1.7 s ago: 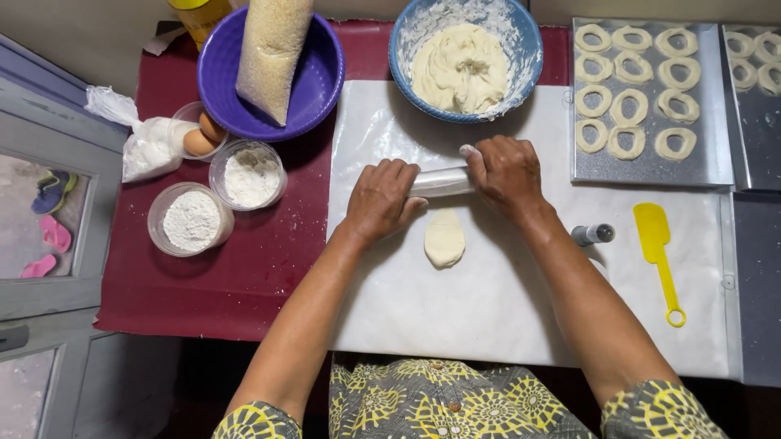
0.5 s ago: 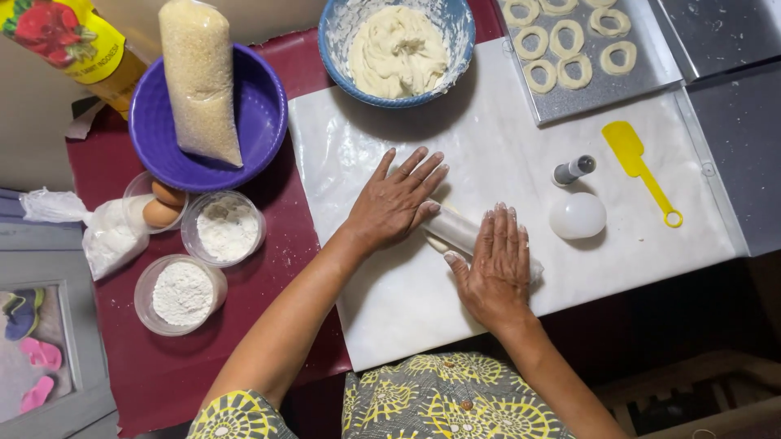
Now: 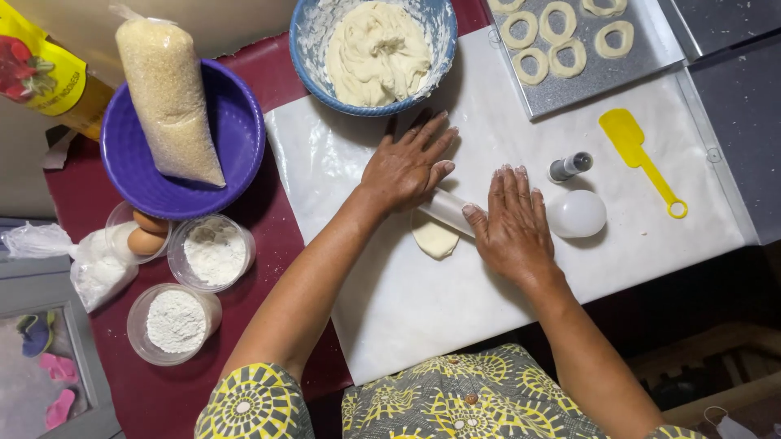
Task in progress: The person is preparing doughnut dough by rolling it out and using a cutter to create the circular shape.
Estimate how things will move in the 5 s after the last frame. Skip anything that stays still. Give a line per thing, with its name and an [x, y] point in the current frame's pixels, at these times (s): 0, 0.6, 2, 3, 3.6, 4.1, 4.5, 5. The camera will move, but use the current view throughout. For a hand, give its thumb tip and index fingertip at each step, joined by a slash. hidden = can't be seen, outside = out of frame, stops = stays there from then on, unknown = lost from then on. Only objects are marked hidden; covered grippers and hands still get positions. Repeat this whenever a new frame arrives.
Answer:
plastic-wrapped rolling pin: [458, 213] [450, 233] [404, 303] [398, 243] [393, 224] [409, 246] [418, 257] [445, 265]
left hand: [450, 165]/[453, 130] [434, 201]/[430, 159] [361, 308]/[350, 275] [383, 276]/[359, 250] [343, 216]/[322, 206] [376, 253]/[329, 247] [413, 276]/[356, 269] [447, 319]/[407, 290]
right hand: [468, 208]/[500, 173] [460, 217]/[487, 174] [392, 353]/[413, 306] [449, 237]/[422, 213] [372, 178]/[376, 156] [385, 207]/[378, 154] [413, 225]/[402, 168] [457, 257]/[440, 196]

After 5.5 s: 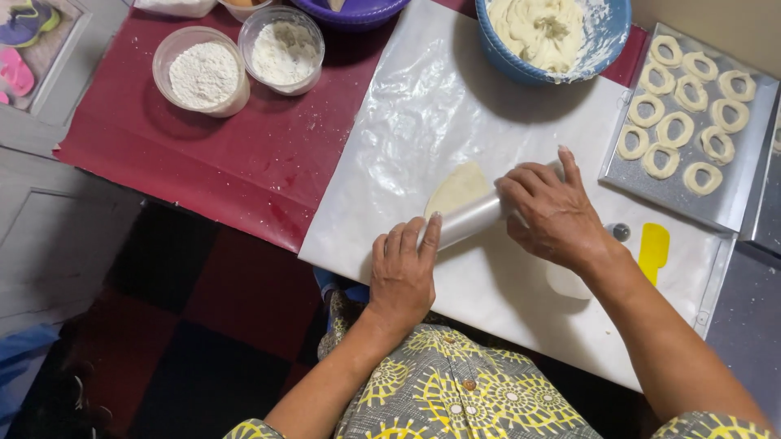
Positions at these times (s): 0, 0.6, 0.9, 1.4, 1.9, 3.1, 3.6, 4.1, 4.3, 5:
plastic-wrapped rolling pin: [471, 217] [459, 191] [452, 175] [442, 156] [440, 151] [462, 233] [498, 211] [519, 209] [528, 202] [516, 204]
left hand: [422, 262]/[435, 217] [451, 245]/[423, 194] [435, 209]/[404, 162] [410, 164]/[382, 122] [419, 162]/[397, 147] [429, 218]/[452, 181] [507, 177]/[526, 145] [553, 158]/[569, 128] [566, 148]/[557, 130] [487, 189]/[519, 156]
right hand: [516, 221]/[502, 183] [471, 184]/[478, 129] [451, 149]/[458, 99] [420, 109]/[417, 68] [462, 79]/[460, 76] [433, 270]/[492, 247] [500, 224]/[550, 213] [535, 209]/[553, 206] [552, 198]/[555, 207] [516, 229]/[548, 208]

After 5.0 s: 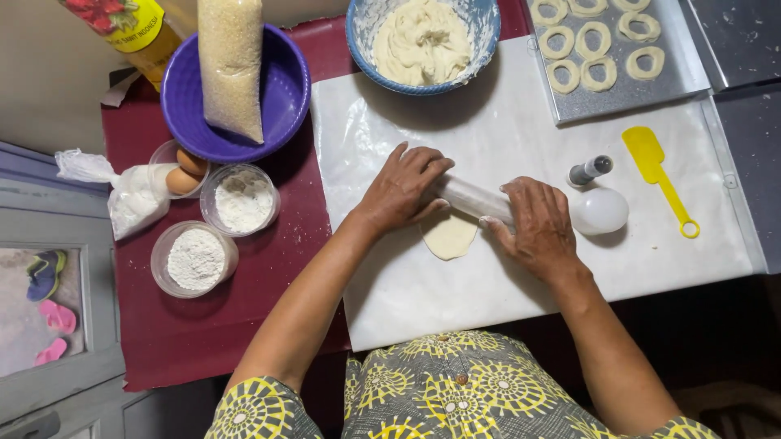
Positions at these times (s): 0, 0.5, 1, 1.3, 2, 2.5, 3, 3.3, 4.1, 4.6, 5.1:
plastic-wrapped rolling pin: [477, 201] [471, 182] [455, 204] [445, 214] [431, 249] [417, 289] [431, 247] [427, 210] [446, 237] [471, 249] [444, 225]
left hand: [446, 205]/[452, 163] [427, 184]/[436, 154] [437, 152]/[428, 120] [425, 167]/[407, 132] [404, 246]/[389, 203] [372, 295]/[367, 257] [404, 284]/[390, 249] [416, 247]/[391, 219] [432, 259]/[390, 234] [458, 308]/[431, 271] [422, 264]/[396, 233]
right hand: [490, 222]/[505, 187] [484, 209]/[495, 175] [463, 175]/[479, 157] [453, 196]/[482, 164] [430, 273]/[468, 225] [430, 340]/[442, 293] [478, 241]/[458, 216] [463, 202]/[446, 177] [448, 203]/[448, 157] [489, 256]/[486, 197] [452, 230]/[437, 178]

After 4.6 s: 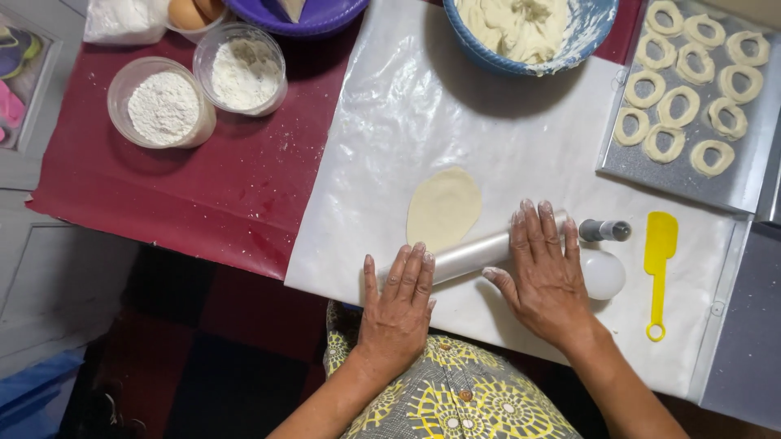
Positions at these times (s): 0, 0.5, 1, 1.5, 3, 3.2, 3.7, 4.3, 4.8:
plastic-wrapped rolling pin: [473, 255] [461, 216] [452, 171] [448, 142] [325, 165] stops
white dome-shaped plastic cutter: [602, 274] [602, 274] hidden hidden [624, 288] [614, 289] [598, 289] [523, 232] [472, 214]
left hand: [432, 305]/[425, 258] [420, 246]/[410, 201] [417, 171]/[399, 132] [429, 180]/[419, 131] [335, 209]/[295, 173] [338, 209]/[296, 165] [340, 205]/[308, 163] [416, 206]/[410, 169] [417, 203]/[411, 169]
right hand: [488, 271]/[519, 212] [467, 227]/[483, 167] [444, 134]/[454, 118] [431, 63]/[453, 84] [613, 282]/[667, 272] [590, 293]/[652, 270] [576, 293]/[634, 267] [508, 256]/[547, 201] [470, 245]/[482, 182]

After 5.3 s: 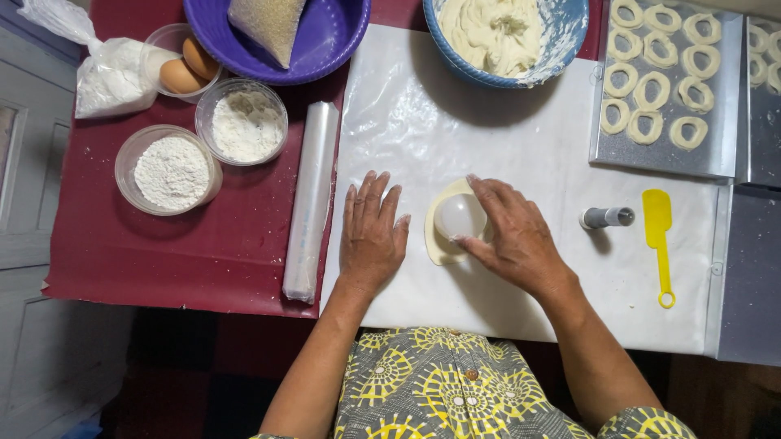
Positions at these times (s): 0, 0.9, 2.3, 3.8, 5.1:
right hand: [459, 241]/[473, 176] [491, 203]/[505, 209] [453, 240]/[455, 187] [461, 245]/[449, 190] [438, 230]/[477, 202]

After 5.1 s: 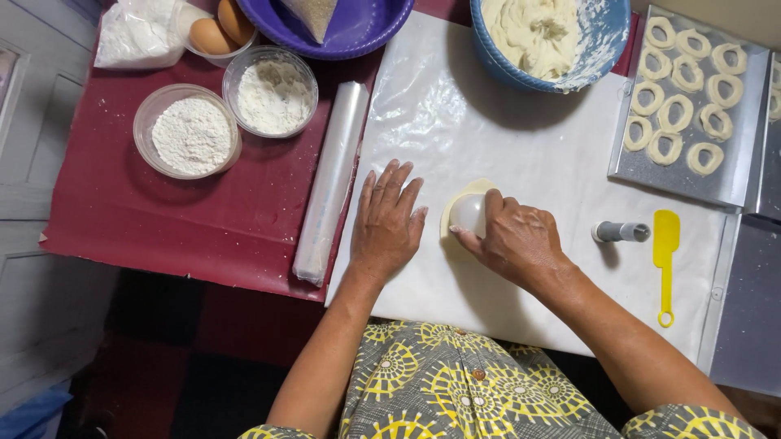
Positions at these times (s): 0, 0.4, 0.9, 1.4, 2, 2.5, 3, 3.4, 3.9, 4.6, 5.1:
white dome-shaped plastic cutter: [471, 216] [536, 248] [572, 275] [566, 274] [566, 274] [566, 274] [566, 274] [566, 274] hidden hidden hidden
small grey tube cutter: [621, 232] [621, 232] [621, 232] [623, 236] [503, 219] [482, 213] [482, 214] [485, 213] [484, 213] [479, 211] [477, 210]
right hand: [455, 232]/[498, 209] [531, 271]/[547, 220] [558, 296]/[591, 242] [626, 240]/[643, 235] [514, 230]/[520, 205] [490, 228]/[495, 203] [490, 229]/[493, 203] [524, 204]/[525, 183] [488, 231]/[494, 200] [487, 226]/[485, 201] [487, 225]/[485, 199]

